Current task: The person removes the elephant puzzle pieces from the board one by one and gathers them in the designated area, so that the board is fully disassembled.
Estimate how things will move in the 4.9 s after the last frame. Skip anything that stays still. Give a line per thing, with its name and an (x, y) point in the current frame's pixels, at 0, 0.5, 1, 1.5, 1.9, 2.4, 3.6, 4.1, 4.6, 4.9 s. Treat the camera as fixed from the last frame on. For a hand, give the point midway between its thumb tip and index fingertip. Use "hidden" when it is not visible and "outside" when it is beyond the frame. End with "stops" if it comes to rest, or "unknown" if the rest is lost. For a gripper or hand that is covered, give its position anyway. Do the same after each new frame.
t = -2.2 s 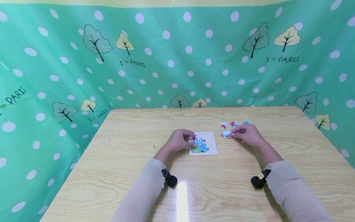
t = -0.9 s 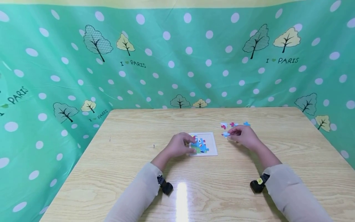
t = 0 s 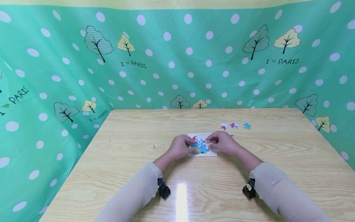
blue puzzle piece with elephant eye: (200, 143) (200, 142) (200, 142) (201, 143) (201, 142) (201, 141) (215, 139) (225, 138) (238, 135) (241, 135)
right hand: (206, 144) (203, 143) (202, 145) (203, 143) (203, 141) (203, 141) (217, 137) (227, 136) (241, 133) (244, 133)

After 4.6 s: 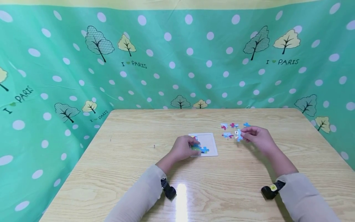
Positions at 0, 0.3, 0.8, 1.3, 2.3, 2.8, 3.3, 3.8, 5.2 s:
right hand: (241, 133) (244, 133) (243, 134) (242, 134) (229, 138) (216, 143) (205, 149) (203, 151) (206, 149)

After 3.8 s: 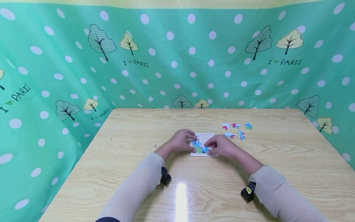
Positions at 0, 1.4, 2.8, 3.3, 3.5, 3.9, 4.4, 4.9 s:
blue and green puzzle piece with dark patch: (205, 149) (205, 149) (223, 143) (234, 140) (240, 138) (246, 135) (253, 134) (253, 136)
right hand: (204, 151) (207, 149) (225, 142) (237, 139) (242, 136) (250, 133) (255, 132) (256, 134)

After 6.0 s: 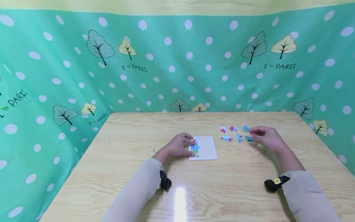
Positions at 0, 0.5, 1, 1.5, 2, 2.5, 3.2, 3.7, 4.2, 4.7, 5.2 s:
left hand: (194, 150) (194, 150) (194, 150) (193, 150) (193, 150) (192, 147) (190, 146) stops
right hand: (249, 133) (239, 133) (228, 132) (213, 135) (204, 138) (198, 143) (196, 145) stops

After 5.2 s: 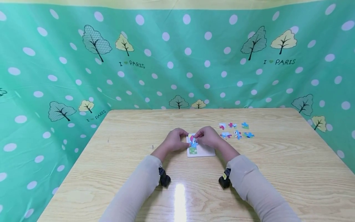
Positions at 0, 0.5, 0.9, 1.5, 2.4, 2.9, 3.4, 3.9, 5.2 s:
red and yellow puzzle piece: (192, 139) (192, 138) (192, 137) (192, 138) (193, 137) (193, 137) (198, 137) (205, 139) (227, 144)
left hand: (187, 141) (187, 140) (187, 142) (188, 144) (187, 145) (187, 144) (188, 144) (188, 144) (189, 151)
right hand: (194, 140) (193, 139) (194, 137) (193, 136) (193, 135) (193, 134) (198, 134) (205, 135) (228, 146)

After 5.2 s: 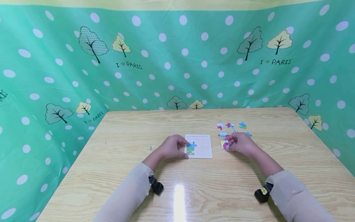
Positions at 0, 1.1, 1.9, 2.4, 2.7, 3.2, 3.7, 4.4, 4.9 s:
light blue puzzle piece with elephant trunk: (191, 146) (191, 146) (191, 146) (191, 146) (191, 146) (191, 146) (192, 145) (199, 141) (206, 140)
right hand: (225, 146) (222, 141) (199, 143) (192, 146) (192, 146) (193, 145) (193, 144) (200, 141) (207, 140)

